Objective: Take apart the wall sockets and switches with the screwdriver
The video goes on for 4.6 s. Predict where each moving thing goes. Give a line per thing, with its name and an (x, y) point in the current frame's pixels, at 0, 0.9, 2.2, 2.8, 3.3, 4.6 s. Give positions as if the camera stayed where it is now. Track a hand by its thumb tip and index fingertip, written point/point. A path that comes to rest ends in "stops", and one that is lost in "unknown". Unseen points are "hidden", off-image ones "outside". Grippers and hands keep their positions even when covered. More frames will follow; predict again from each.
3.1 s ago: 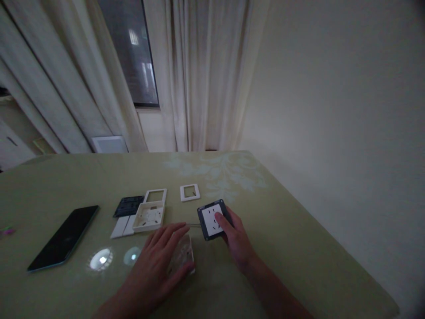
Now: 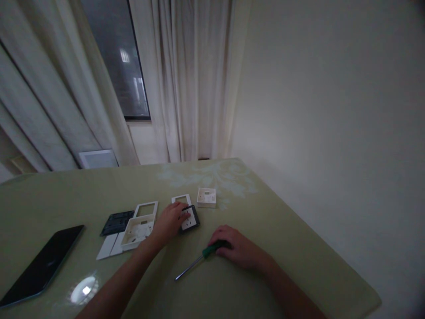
green-handled screwdriver: (207, 253) (207, 214) (212, 216) stops
thin white switch frame: (146, 211) (146, 211) (146, 211) (149, 221) (144, 224) (144, 224)
left hand: (187, 214)/(190, 209) (168, 248)/(163, 263) (148, 226)/(156, 216) (149, 223)/(149, 218) unknown
right hand: (216, 253)/(207, 248) (215, 224)/(222, 225) (209, 214)/(217, 227) (208, 217)/(208, 217) (207, 215)/(211, 226) (208, 215)/(214, 227)

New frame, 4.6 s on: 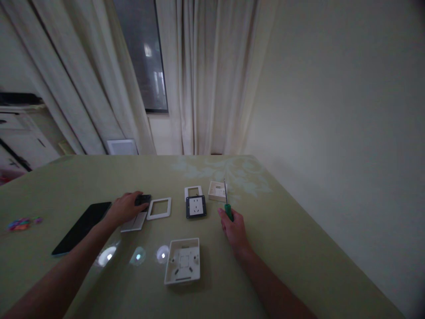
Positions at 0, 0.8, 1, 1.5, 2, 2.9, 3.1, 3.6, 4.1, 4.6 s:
green-handled screwdriver: (228, 206) (232, 227) (231, 231) (217, 223) (201, 242) (196, 249) (197, 250) (200, 248) (199, 246) (211, 224)
dark switch module: (141, 201) (193, 235) (195, 235) (193, 245) (183, 250) (184, 260) (185, 260) (189, 258) stops
left hand: (147, 202)/(142, 196) (192, 250)/(193, 214) (187, 235)/(197, 219) (187, 231)/(192, 225) (178, 237)/(181, 240) (173, 296)/(187, 243) (177, 288)/(189, 242) (180, 285)/(190, 241) (180, 270)/(188, 239) (150, 208)/(155, 211)
right hand: (218, 208)/(224, 220) (206, 240)/(206, 223) (205, 242)/(209, 235) (205, 230)/(210, 233) (186, 284)/(191, 238) (188, 291)/(190, 253) (190, 293)/(191, 254) (194, 290)/(192, 251) (191, 287)/(192, 248) (203, 235)/(203, 226)

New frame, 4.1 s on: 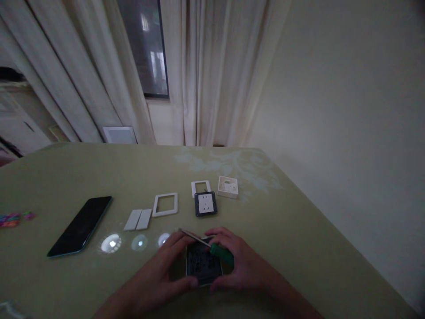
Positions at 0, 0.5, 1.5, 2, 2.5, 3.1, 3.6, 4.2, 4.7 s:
green-handled screwdriver: (213, 249) (226, 225) (228, 222) (221, 234) (223, 235) (223, 233) stops
left hand: (193, 275)/(200, 240) (154, 204)/(160, 206) (186, 224)/(186, 227) (187, 254)/(190, 255) (184, 262)/(182, 264) (185, 257)/(197, 258) (178, 260)/(196, 262) (183, 260)/(197, 263) (180, 266)/(196, 272)
right hand: (208, 296)/(205, 251) (218, 238)/(217, 227) (220, 232)/(219, 225) (215, 268)/(215, 240) (218, 253)/(223, 247) (217, 249)/(223, 246) (217, 248)/(223, 246) stops

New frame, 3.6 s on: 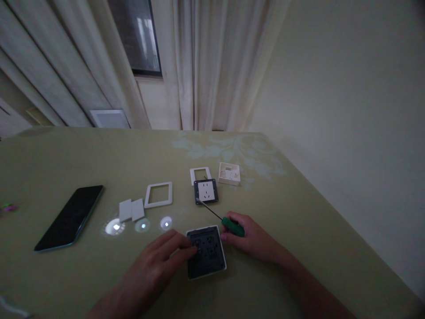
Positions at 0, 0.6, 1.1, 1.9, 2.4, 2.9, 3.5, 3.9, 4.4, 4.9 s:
white switch back box: (206, 257) (205, 255) (205, 256) (205, 257) (203, 256) (204, 257) (204, 258) (203, 259) (205, 257) (207, 248)
green-handled screwdriver: (225, 222) (224, 221) (225, 219) (218, 232) (216, 233) (217, 235) (216, 239) (216, 239) (218, 230) (215, 220)
left hand: (178, 250)/(198, 252) (184, 252)/(199, 253) (181, 256)/(198, 262) (184, 259)/(197, 260) (184, 255)/(193, 261) (188, 245)/(195, 230) (189, 249)/(196, 232) (190, 248)/(198, 232) (193, 267)/(197, 227) (197, 264)/(201, 222)
right hand: (219, 237)/(225, 234) (218, 237)/(225, 234) (218, 234)/(226, 231) (214, 292)/(211, 233) (212, 284)/(208, 231) (211, 281)/(207, 231) (212, 287)/(204, 233) (211, 286)/(204, 233) (218, 244)/(209, 227) (216, 190)/(227, 191)

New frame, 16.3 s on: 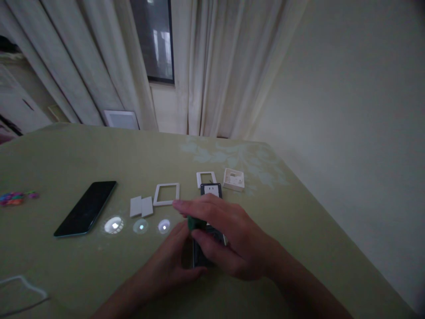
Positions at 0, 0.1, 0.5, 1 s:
green-handled screwdriver: (195, 224) (199, 223) (244, 223) (259, 252)
right hand: (196, 237)/(174, 206) (201, 237)/(178, 201) (257, 196)/(261, 173) (234, 215)/(227, 217)

